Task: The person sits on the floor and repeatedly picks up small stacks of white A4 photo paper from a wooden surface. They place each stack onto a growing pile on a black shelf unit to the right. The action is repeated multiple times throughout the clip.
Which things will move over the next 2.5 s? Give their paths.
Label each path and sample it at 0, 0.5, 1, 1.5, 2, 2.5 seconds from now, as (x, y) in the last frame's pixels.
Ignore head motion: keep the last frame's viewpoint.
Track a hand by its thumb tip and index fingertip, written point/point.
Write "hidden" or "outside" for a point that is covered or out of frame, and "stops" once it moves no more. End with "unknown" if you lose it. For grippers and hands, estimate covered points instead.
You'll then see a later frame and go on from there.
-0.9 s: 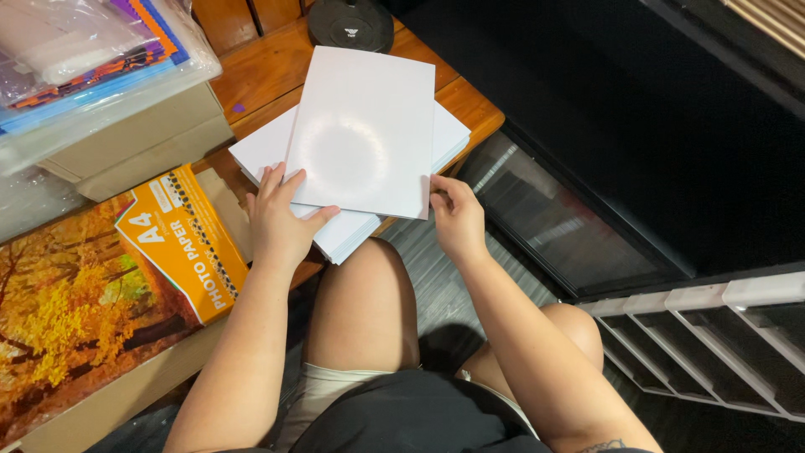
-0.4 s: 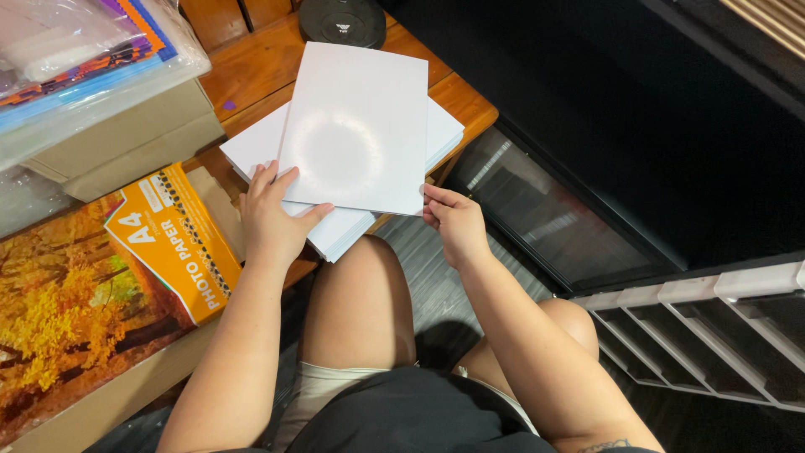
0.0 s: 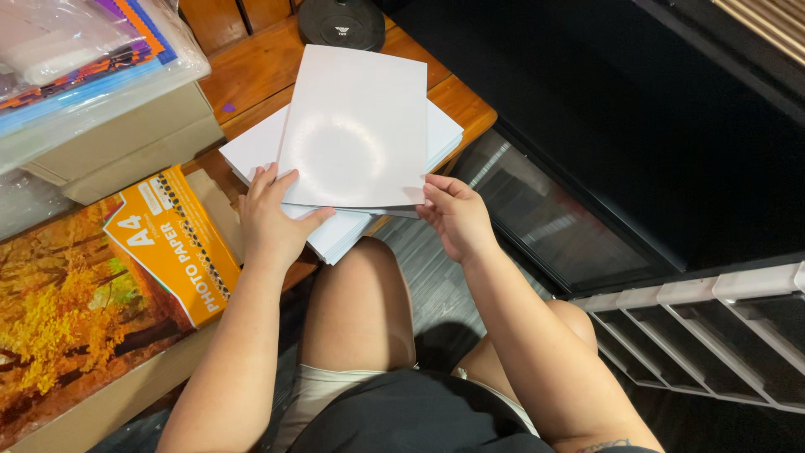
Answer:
glossy white photo paper sheet: (357, 127) (357, 117) (358, 128) (367, 131) (377, 138) (378, 138)
left hand: (332, 209)/(293, 174) (318, 185)/(265, 148) (328, 211)/(272, 166) (329, 215)/(303, 189) (325, 211)/(335, 207) (323, 210)/(335, 205)
right hand: (427, 189)/(426, 179) (422, 184)/(427, 171) (416, 196)/(425, 178) (433, 191)/(442, 174) (454, 184)/(460, 168) (453, 183)/(456, 175)

